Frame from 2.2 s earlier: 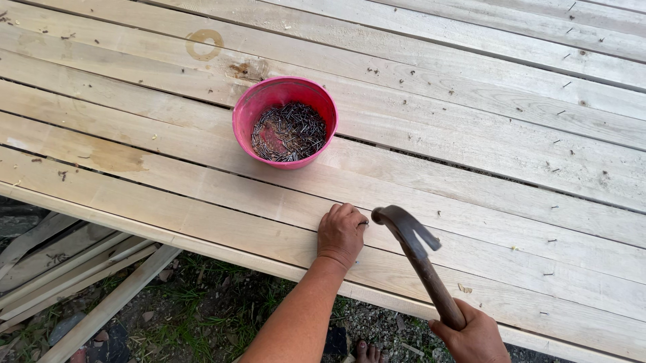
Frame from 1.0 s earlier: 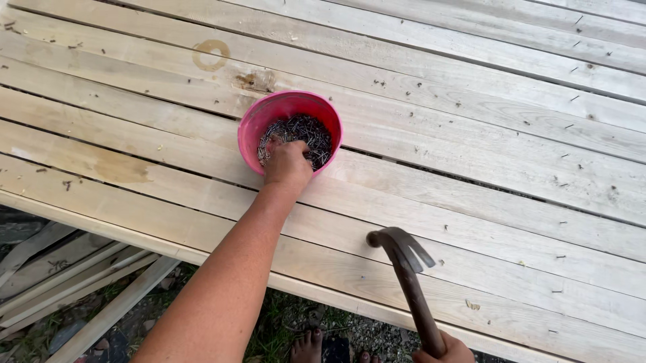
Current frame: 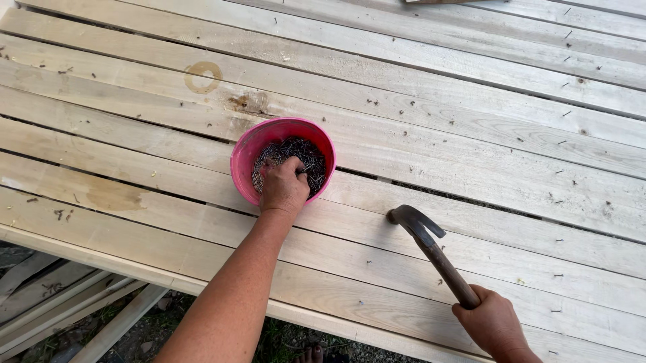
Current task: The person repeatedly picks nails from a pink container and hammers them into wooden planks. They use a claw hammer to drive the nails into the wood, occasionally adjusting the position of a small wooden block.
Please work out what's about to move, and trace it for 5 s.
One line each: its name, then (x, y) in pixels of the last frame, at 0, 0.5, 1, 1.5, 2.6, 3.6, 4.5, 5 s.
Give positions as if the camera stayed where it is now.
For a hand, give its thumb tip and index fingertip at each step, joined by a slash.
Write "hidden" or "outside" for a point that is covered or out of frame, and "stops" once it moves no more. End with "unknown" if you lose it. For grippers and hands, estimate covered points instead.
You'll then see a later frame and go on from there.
small metal nail: hidden (298, 171) (335, 177) (356, 223) (361, 215) (371, 221) (376, 226) (376, 226)
left hand: (304, 175)/(302, 167) (296, 169)/(299, 163) (336, 179)/(336, 175) (339, 219)/(341, 204) (361, 215)/(364, 212) (368, 220)/(367, 219) (352, 220)/(355, 218) (351, 218)/(356, 217)
right hand: (456, 310)/(458, 306) (453, 308)/(457, 306) (451, 308)/(456, 306) (452, 313)/(458, 309) (454, 311)/(461, 311) (437, 316)/(450, 320) (433, 313)/(447, 306) (428, 318)/(439, 311)

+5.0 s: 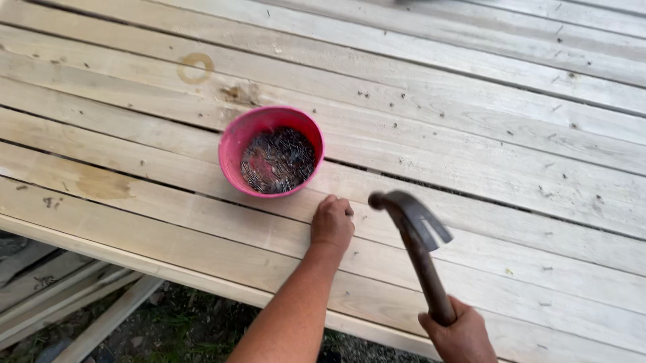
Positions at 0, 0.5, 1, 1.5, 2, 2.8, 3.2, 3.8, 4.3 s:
claw hammer: (420, 254) (417, 223) (417, 222) (420, 232) (425, 233) (412, 223) (410, 217) (424, 220) (425, 230)
small metal nail: hidden hidden hidden hidden (306, 168) (291, 164) (280, 161) (366, 190) (364, 189)
left hand: (345, 215)/(349, 214) (301, 147)/(305, 144) (302, 176)/(302, 173) (303, 188)/(306, 162) (302, 170)/(301, 167) (288, 167)/(293, 160) (280, 160)/(279, 153) (366, 189)/(365, 186) (366, 191)/(365, 190)
right hand: (420, 316)/(431, 310) (431, 286)/(438, 281) (431, 277)/(434, 273) (434, 282)/(437, 283) (437, 283)/(441, 283) (426, 277)/(427, 280) (428, 270)/(433, 265) (444, 273)/(456, 274) (436, 283)/(447, 284)

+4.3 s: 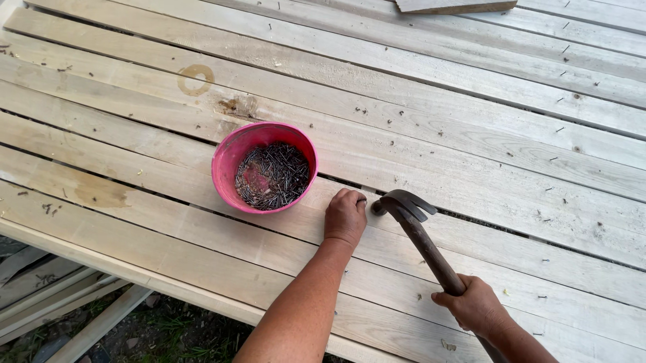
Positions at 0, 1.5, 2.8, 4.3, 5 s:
claw hammer: (424, 243) (431, 238) (429, 204) (422, 217) (423, 227)
left hand: (364, 201)/(363, 201) (297, 171)/(295, 161) (291, 164)/(282, 148) (376, 179)/(373, 180) (377, 186)/(374, 184)
right hand: (433, 298)/(444, 300) (428, 302)/(434, 298) (430, 252)/(434, 250) (424, 268)/(428, 269) (419, 277)/(428, 280)

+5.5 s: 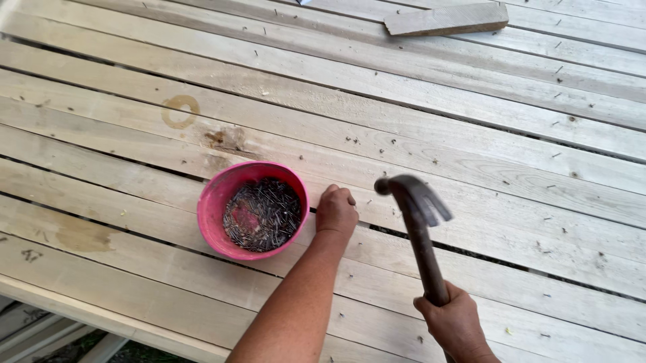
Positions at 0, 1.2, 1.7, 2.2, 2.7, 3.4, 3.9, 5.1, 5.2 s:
claw hammer: (421, 242) (418, 218) (419, 210) (418, 212) (421, 217) (420, 223) (414, 224) (409, 233) (411, 234)
pink container of nails: (253, 210) (253, 210) (257, 208) (244, 169) stops
small metal nail: hidden hidden hidden hidden hidden hidden (264, 169) (330, 170) (334, 171)
left hand: (350, 208)/(351, 207) (352, 204)/(356, 202) (292, 192)/(280, 181) (283, 167)/(271, 150) (285, 166)/(282, 160) (263, 166)/(267, 162) (263, 165)/(260, 158) (326, 172)/(331, 167) (327, 171)/(332, 170)
right hand: (414, 305)/(422, 299) (411, 274)/(418, 268) (415, 257)/(419, 253) (416, 263)/(422, 257) (418, 268)/(422, 270) (416, 272)/(422, 272) (411, 275)/(417, 275) (408, 283)/(412, 284) (408, 284)/(414, 282)

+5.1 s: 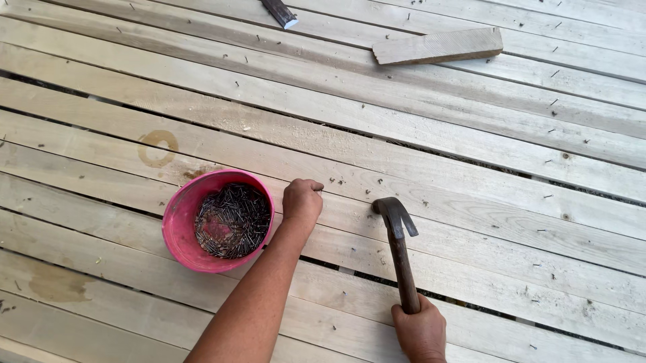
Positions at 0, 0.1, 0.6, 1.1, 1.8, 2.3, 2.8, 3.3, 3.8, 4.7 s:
claw hammer: (400, 254) (402, 256) (408, 255) (406, 255) (401, 253) (402, 255) (397, 257) (418, 225) (415, 231) (414, 235)
small metal nail: (320, 189) (324, 191) (360, 215) (361, 213) (363, 215) hidden hidden hidden hidden hidden
small metal nail: hidden hidden (315, 193) (315, 193) (315, 193) (317, 192) (319, 191) (321, 185) (365, 190) (365, 188)
left hand: (315, 191)/(321, 186) (316, 191)/(322, 190) (360, 215)/(358, 213) (361, 215)/(360, 212) (362, 221)/(360, 215) (317, 196)/(315, 190) (315, 198)/(315, 191) (317, 195)/(316, 186) (364, 185)/(363, 184) (366, 189)/(365, 188)
right hand: (398, 307)/(403, 306) (398, 308)/(404, 305) (413, 313)/(418, 314) (407, 316)/(414, 309) (407, 314)/(415, 305) (410, 311)/(416, 303) (402, 314)/(410, 305) (419, 280)/(425, 277) (416, 286)/(420, 286) (416, 291)/(419, 290)

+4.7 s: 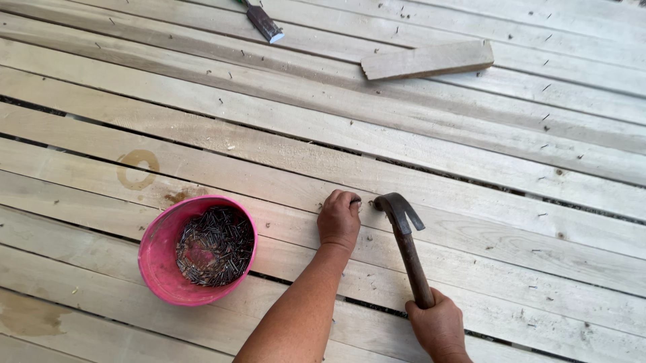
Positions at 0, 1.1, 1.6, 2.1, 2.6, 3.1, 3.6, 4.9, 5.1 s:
claw hammer: (408, 248) (399, 252) (415, 239) (414, 245) (398, 232) (402, 232) (401, 240) (399, 247) (396, 245)
pink container of nails: (198, 250) (198, 250) (198, 250) (198, 250) (198, 250) (215, 230) (262, 183) (256, 188) (256, 188)
left hand: (358, 202)/(357, 201) (360, 205)/(360, 204) (337, 201)/(340, 203) (344, 205)/(343, 204) (338, 202)/(339, 197) (262, 206)/(250, 197) (300, 185)/(301, 174) (288, 179)/(292, 170) (288, 163)/(288, 158)
right hand: (410, 306)/(414, 305) (405, 310)/(411, 306) (410, 295)/(421, 287) (410, 305)/(417, 297) (403, 288)/(407, 284) (406, 286)/(411, 284) (406, 294)/(414, 290) (401, 296)/(412, 290) (400, 296)/(412, 290)

